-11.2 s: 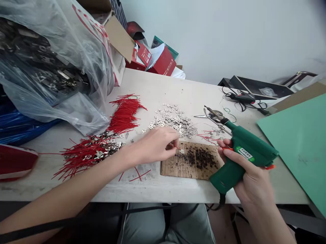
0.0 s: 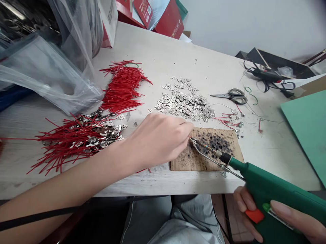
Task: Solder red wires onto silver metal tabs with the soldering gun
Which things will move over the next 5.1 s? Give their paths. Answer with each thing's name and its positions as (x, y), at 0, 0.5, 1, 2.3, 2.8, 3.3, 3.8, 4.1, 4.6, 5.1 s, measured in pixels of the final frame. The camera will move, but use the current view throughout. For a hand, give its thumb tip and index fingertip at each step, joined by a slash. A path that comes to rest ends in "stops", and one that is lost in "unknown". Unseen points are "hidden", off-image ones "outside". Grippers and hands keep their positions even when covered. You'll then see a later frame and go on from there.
left hand: (184, 136)/(180, 139) (184, 136)/(179, 138) (182, 138)/(178, 143) (180, 141)/(177, 145) (181, 138)/(178, 143) (181, 138)/(179, 143) (181, 138)/(178, 143) (181, 138)/(179, 143) (183, 139)/(180, 143) (184, 138)/(180, 143)

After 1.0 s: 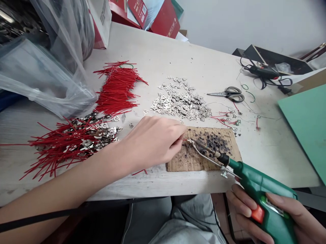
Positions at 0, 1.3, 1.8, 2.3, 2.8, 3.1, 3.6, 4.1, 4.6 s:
right hand: (263, 192)/(254, 209) (260, 192)/(250, 207) (255, 193)/(244, 199) (254, 192)/(247, 205) (254, 192)/(246, 205) (254, 193)/(245, 203) (253, 192)/(243, 202) (255, 194)/(245, 204) (256, 195)/(247, 205)

